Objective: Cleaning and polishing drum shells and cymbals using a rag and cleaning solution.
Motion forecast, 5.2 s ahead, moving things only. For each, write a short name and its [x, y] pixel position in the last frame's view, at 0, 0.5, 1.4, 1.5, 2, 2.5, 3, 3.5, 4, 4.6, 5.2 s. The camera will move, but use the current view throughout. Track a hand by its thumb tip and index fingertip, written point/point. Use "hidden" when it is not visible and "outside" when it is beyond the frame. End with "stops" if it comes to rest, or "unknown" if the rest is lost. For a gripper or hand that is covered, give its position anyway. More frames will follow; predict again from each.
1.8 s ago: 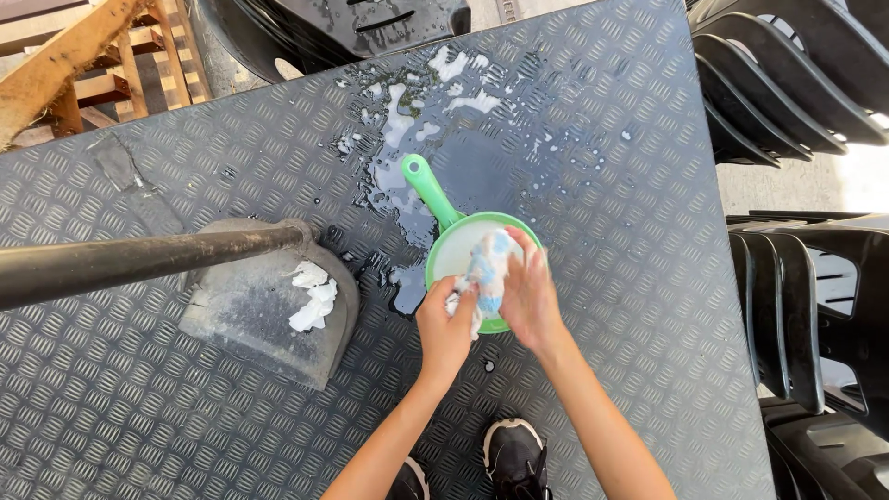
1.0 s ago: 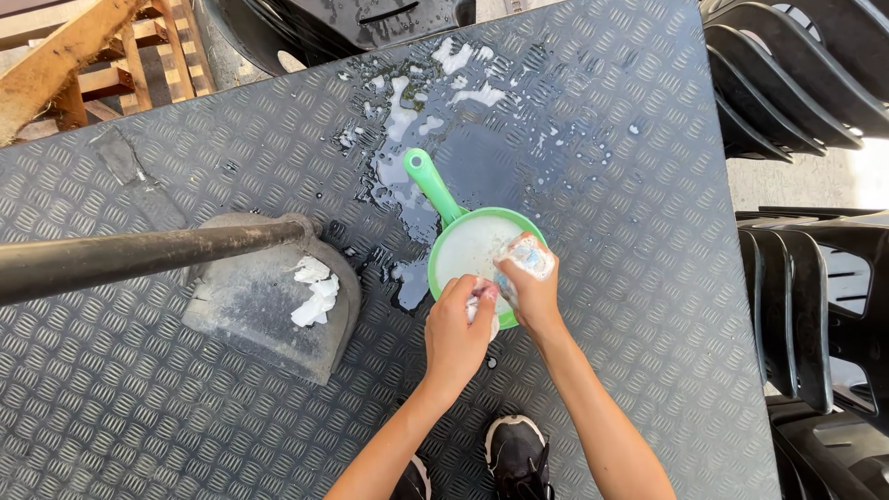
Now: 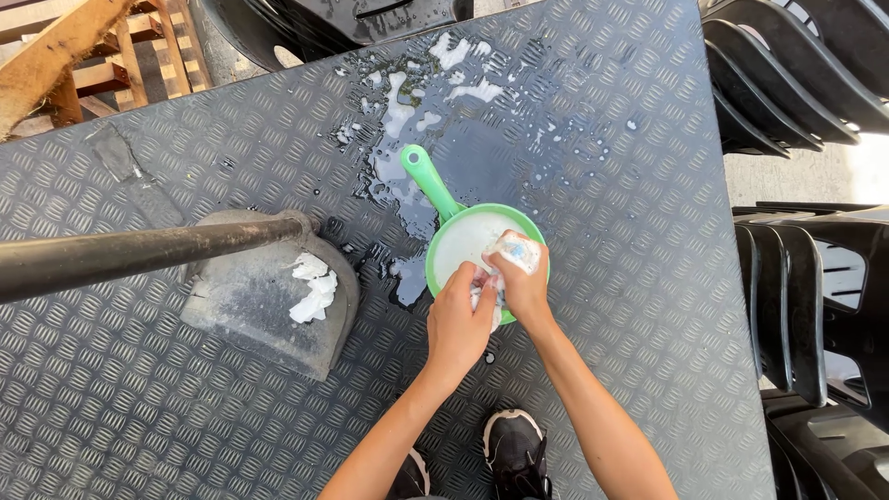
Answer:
blue and white rag: [513, 256] [506, 256] outside hidden hidden hidden hidden hidden hidden hidden hidden
crumpled white wipe: [486, 301] [491, 320] hidden hidden hidden hidden hidden hidden hidden hidden hidden
right hand: [484, 259]/[496, 263] [471, 242]/[484, 254] outside unknown

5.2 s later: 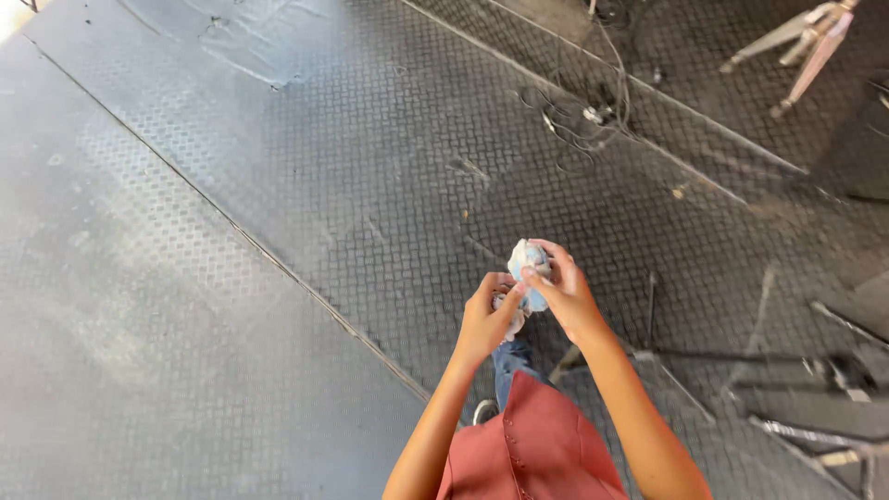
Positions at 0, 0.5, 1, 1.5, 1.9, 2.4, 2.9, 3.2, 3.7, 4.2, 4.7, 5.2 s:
blue and white rag: [529, 269] [461, 33] outside outside outside outside outside outside outside outside outside outside
crumpled white wipe: [510, 315] [442, 50] outside outside outside outside outside outside outside outside outside outside
left hand: [522, 289]/[516, 286] [455, 36]/[449, 45] outside outside outside outside outside outside outside outside outside outside
right hand: [520, 274]/[531, 243] [449, 25]/[459, 28] outside outside outside outside outside outside outside outside outside outside

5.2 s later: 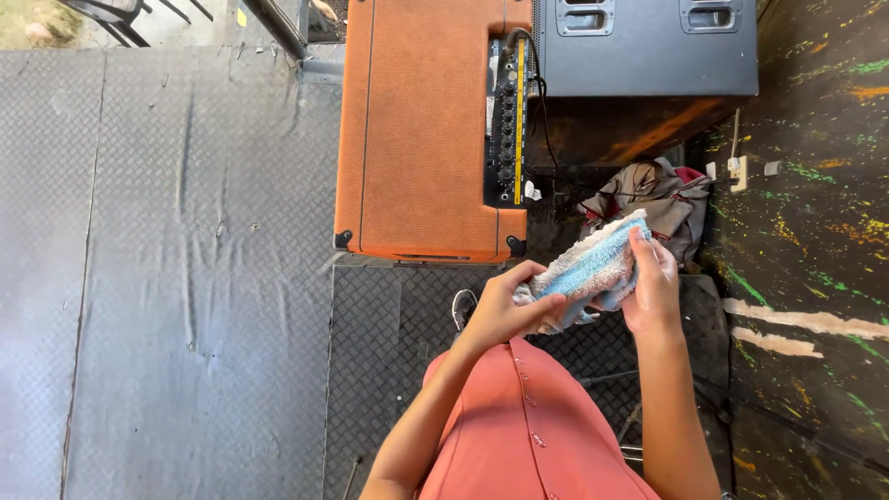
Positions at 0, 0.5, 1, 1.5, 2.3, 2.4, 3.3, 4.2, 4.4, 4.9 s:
blue and white rag: [590, 272] [636, 306] [747, 387] [761, 474] outside outside outside outside outside outside
crumpled white wipe: [526, 300] [568, 311] [683, 370] [723, 409] outside outside outside hidden hidden outside
left hand: [565, 304]/[549, 282] [603, 318]/[594, 307] [724, 384]/[714, 375] [744, 435]/[742, 430] outside outside outside outside outside outside
right hand: [637, 226]/[624, 240] [678, 283]/[670, 289] [761, 381]/[766, 379] [799, 487]/[784, 481] outside outside outside outside outside outside

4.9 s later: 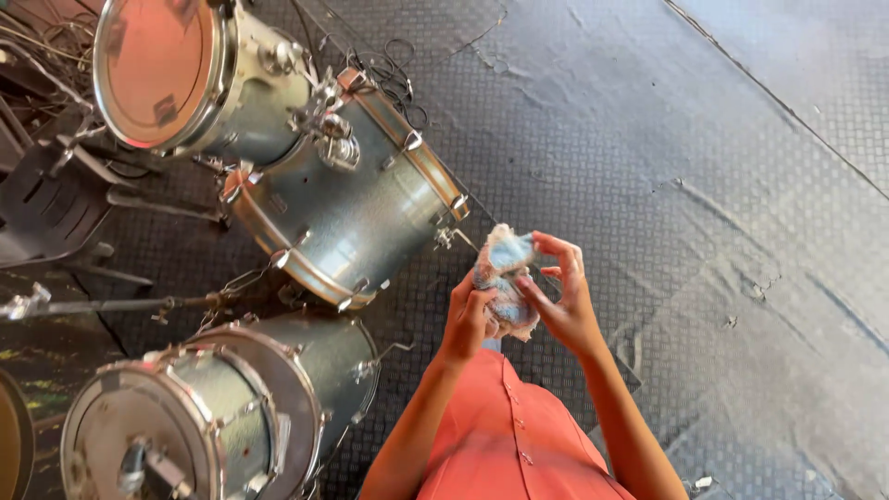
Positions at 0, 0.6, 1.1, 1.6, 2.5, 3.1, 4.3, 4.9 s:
blue and white rag: [508, 276] [525, 38] [502, 21] outside outside outside outside outside
crumpled white wipe: [488, 319] [476, 142] [470, 52] outside outside outside outside outside
left hand: [490, 286]/[505, 278] [530, 39]/[522, 31] [480, 34]/[478, 35] outside outside outside outside outside
right hand: [515, 278]/[534, 235] [531, 35]/[534, 21] [509, 5]/[502, 3] outside outside outside outside outside

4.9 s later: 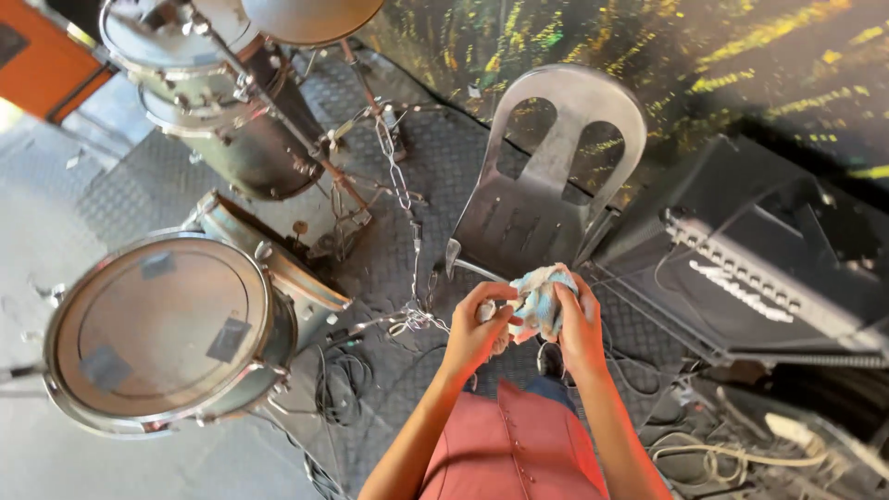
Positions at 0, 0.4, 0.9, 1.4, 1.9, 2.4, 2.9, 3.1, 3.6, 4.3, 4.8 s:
blue and white rag: [540, 300] [551, 244] [462, 235] [401, 248] [351, 175] [319, 193] [277, 212] [238, 203] [175, 184] [156, 206] [118, 252]
crumpled white wipe: [490, 321] [515, 285] [445, 277] [402, 288] [401, 232] [352, 250] [323, 252] [295, 239] [281, 193] [267, 218] [240, 257]
left hand: [505, 317]/[513, 302] [536, 267]/[531, 262] [463, 253]/[458, 255] [401, 262]/[403, 264] [393, 211]/[396, 216] [337, 229]/[343, 235] [308, 234]/[317, 239] [276, 226]/[285, 229] [259, 191]/[266, 192] [244, 224]/[252, 224] [219, 265]/[225, 265]
right hand: [556, 280]/[554, 280] [552, 217]/[552, 216] [460, 214]/[460, 212] [393, 234]/[394, 234] [347, 147]/[364, 166] [318, 149]/[304, 178] [264, 172]/[261, 201] [218, 162]/[219, 194] [143, 150]/[149, 180] [134, 187]/[119, 199] [94, 226]/[78, 240]

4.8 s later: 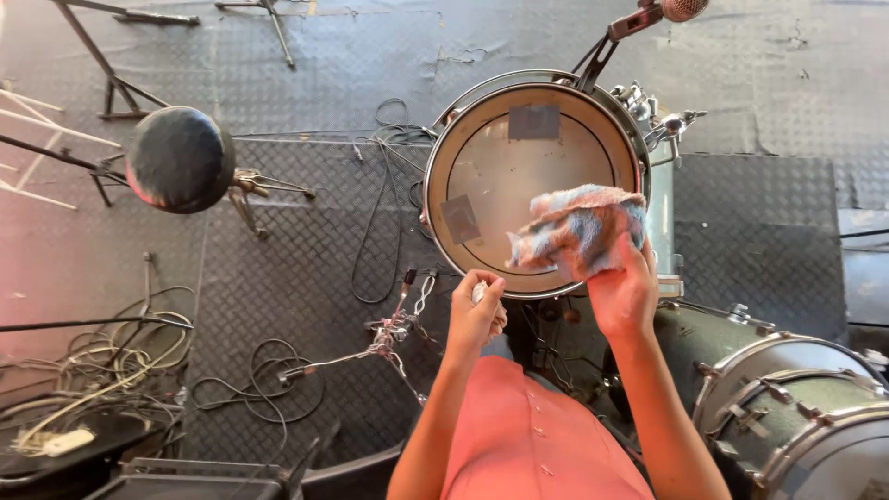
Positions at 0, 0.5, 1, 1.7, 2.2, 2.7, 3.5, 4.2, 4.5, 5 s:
blue and white rag: [581, 231] [570, 174] [571, 168] [548, 119] [535, 109] [535, 113] [531, 184] [521, 121] [471, 191] [462, 207]
crumpled white wipe: [488, 303] [478, 273] [496, 245] [483, 224] [480, 228] [460, 211] [468, 212] [458, 222] [444, 218] [434, 221]
left hand: [498, 281]/[498, 283] [485, 251]/[485, 254] [505, 224]/[505, 228] [493, 208]/[493, 212] [491, 212]/[492, 215] [471, 193]/[472, 196] [476, 195]/[477, 198] [469, 206]/[470, 208] [449, 200]/[451, 203] [440, 203]/[440, 206]
right hand: [625, 239]/[626, 213] [523, 210]/[567, 150] [557, 184]/[554, 169] [518, 137]/[530, 114] [498, 122]/[515, 99] [503, 120]/[518, 109] [521, 192]/[520, 189] [497, 127]/[508, 115] [460, 205]/[454, 196] [457, 225]/[444, 211]

